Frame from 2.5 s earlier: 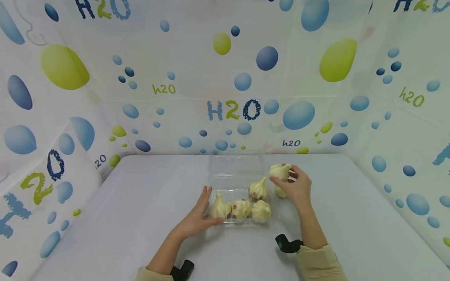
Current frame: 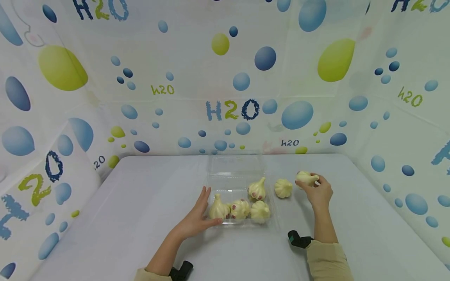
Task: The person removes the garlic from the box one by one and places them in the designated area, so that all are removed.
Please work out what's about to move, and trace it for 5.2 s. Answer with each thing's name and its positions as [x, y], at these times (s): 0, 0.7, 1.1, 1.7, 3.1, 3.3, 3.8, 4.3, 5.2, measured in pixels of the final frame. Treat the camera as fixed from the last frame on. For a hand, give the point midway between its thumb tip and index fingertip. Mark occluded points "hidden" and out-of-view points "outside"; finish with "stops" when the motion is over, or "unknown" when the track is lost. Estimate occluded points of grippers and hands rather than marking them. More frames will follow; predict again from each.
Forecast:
white garlic bulb: [304, 179] [302, 184] [300, 186] [301, 188] stops
right hand: [299, 177] [296, 182] [295, 184] [296, 185] [301, 177] [301, 176] [290, 173] [281, 173] [263, 177]

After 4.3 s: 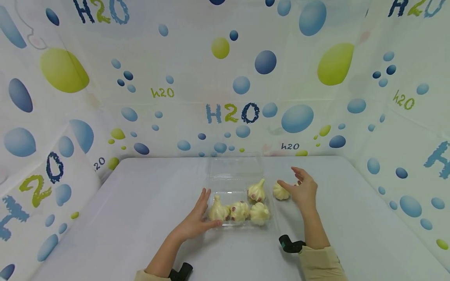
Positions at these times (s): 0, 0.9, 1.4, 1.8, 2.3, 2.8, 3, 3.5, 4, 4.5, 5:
white garlic bulb: [257, 192] [257, 192] [257, 192] [257, 192] [255, 192] [249, 194] [248, 194] [246, 195] [246, 192] [250, 187] [260, 182]
right hand: [280, 175] [262, 178] [256, 181] [253, 183] [249, 186] [240, 192] [240, 191] [239, 195] [238, 193] [243, 187] [254, 180]

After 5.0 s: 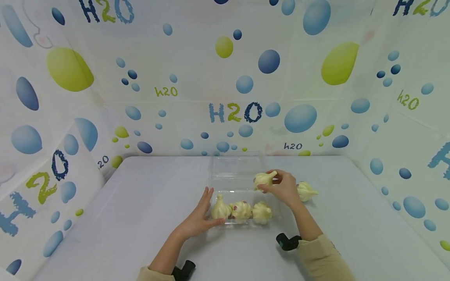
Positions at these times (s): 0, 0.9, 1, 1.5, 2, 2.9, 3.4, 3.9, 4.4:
white garlic bulb: [263, 181] [285, 176] [287, 176] [302, 171] [316, 171] [327, 175] [328, 180] [328, 185] [324, 188]
right hand: [257, 180] [280, 175] [282, 174] [296, 169] [312, 168] [323, 172] [324, 178] [324, 183] [320, 186]

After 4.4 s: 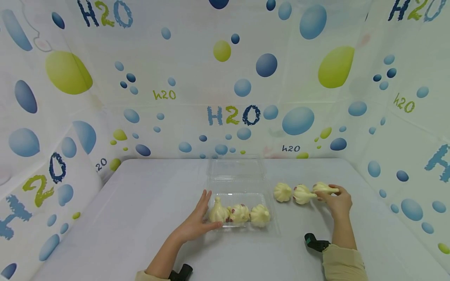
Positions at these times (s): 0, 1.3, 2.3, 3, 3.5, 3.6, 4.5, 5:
right hand: [318, 188] [318, 192] [326, 185] [323, 172] [309, 168] [307, 168] [274, 172] [255, 177]

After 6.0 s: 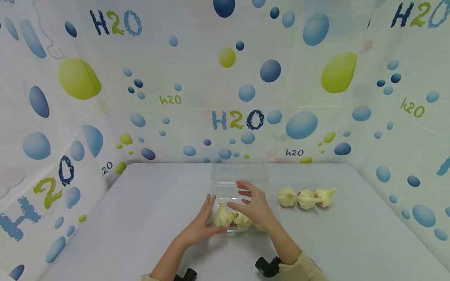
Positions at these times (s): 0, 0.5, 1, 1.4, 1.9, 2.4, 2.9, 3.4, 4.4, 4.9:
white garlic bulb: [223, 216] [223, 216] [223, 216] [222, 215] [221, 215] [222, 211] [225, 204] [237, 201] [268, 201] [284, 203]
right hand: [226, 192] [216, 198] [213, 204] [213, 214] [215, 217] [216, 213] [219, 205] [230, 201] [261, 201] [277, 202]

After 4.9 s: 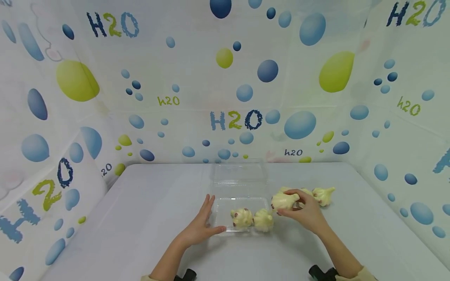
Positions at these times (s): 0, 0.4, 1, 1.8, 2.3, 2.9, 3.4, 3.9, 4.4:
white garlic bulb: [283, 202] [292, 204] [294, 209] [293, 212] stops
right hand: [276, 202] [287, 203] [287, 208] [285, 212] [285, 211] [288, 202] [283, 198] [269, 200] [248, 201]

